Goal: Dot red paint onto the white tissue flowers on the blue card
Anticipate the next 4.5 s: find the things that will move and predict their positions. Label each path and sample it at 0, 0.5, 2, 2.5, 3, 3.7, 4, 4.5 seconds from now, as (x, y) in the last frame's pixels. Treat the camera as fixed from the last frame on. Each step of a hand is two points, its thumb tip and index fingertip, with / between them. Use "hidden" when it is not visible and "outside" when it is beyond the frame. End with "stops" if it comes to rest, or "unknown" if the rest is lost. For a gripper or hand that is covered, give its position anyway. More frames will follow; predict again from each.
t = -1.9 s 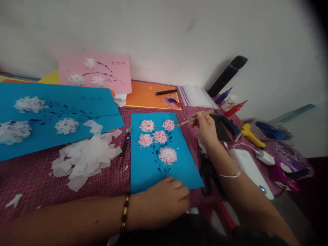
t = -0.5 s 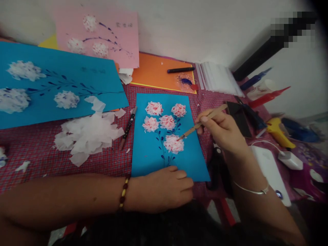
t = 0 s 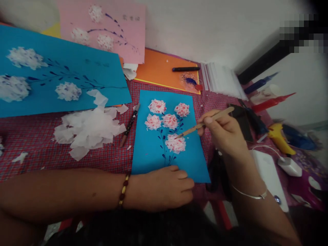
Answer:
thin wooden stick: (204, 123) (202, 124) (202, 132) (210, 126) (204, 131) (211, 124) (205, 124) (216, 114)
right hand: (205, 119)/(200, 123) (201, 120)/(196, 124) (204, 126)/(200, 130) (214, 121)/(209, 126) (204, 124)/(199, 130) (211, 118)/(206, 125) (208, 120)/(203, 126) (225, 104)/(217, 110)

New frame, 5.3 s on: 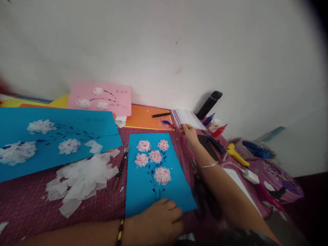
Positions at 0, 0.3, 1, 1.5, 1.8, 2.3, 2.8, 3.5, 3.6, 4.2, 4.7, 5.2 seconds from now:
thin wooden stick: (182, 127) (188, 127) (187, 153) (187, 153) (183, 155) (185, 155) (186, 154) (181, 158) (183, 158) (182, 157) (179, 159) (177, 161)
right hand: (182, 123)/(181, 123) (191, 122)/(187, 125) (188, 146)/(184, 152) (187, 146)/(183, 153) (184, 149)/(181, 156) (184, 150)/(181, 156) (184, 149)/(182, 155) (181, 152)/(179, 158) (181, 152)/(179, 158) (181, 152)/(179, 158) (179, 155)/(177, 160) (178, 157)/(175, 161)

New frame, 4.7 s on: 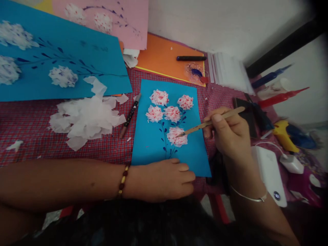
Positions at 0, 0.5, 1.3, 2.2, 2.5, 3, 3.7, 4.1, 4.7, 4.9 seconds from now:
thin wooden stick: (211, 122) (204, 124) (216, 120) (207, 121) (204, 122) (204, 121) (207, 120) (211, 121) (208, 120) (204, 124)
right hand: (213, 116)/(206, 122) (210, 118)/(202, 123) (221, 112)/(212, 119) (210, 117)/(204, 124) (206, 119)/(200, 124) (207, 116)/(202, 122) (211, 113)/(205, 121) (213, 115)/(207, 124) (212, 118)/(204, 122) (203, 122)/(197, 128)

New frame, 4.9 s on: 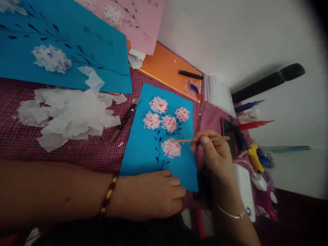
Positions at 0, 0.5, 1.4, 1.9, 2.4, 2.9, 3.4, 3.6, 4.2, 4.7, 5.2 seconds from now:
thin wooden stick: (201, 140) (204, 140) (199, 146) (199, 146) (202, 151) (204, 150) (209, 149) (217, 148) (222, 145) (219, 143) (215, 139)
right hand: (201, 137)/(193, 142) (204, 135)/(197, 141) (201, 142)/(193, 146) (199, 144)/(194, 148) (201, 146)/(195, 151) (203, 148)/(197, 151) (208, 148)/(203, 159) (216, 146)/(210, 158) (217, 143)/(208, 150) (213, 141)/(207, 146) (213, 135)/(207, 142)

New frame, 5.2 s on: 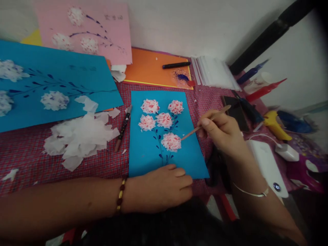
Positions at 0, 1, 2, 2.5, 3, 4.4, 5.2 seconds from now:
right hand: (201, 121)/(200, 128) (199, 126)/(197, 133) (203, 116)/(200, 124) (199, 122)/(197, 130) (207, 117)/(203, 125) (201, 120)/(196, 127) (199, 124)/(198, 133)

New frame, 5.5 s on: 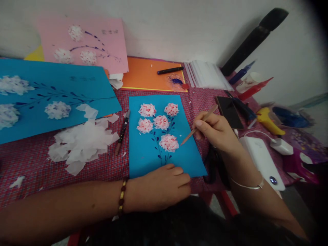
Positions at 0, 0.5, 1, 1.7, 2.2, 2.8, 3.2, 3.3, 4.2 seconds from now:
thin wooden stick: (199, 126) (197, 127) (199, 126) (224, 76) (201, 86) (216, 102) (206, 124) (204, 125) (202, 124)
right hand: (193, 123)/(194, 132) (191, 126)/(194, 136) (192, 126)/(194, 137) (225, 73)/(218, 76) (202, 81)/(200, 83) (230, 87)/(218, 99) (205, 117)/(200, 129) (202, 119)/(199, 131) (196, 123)/(196, 133)

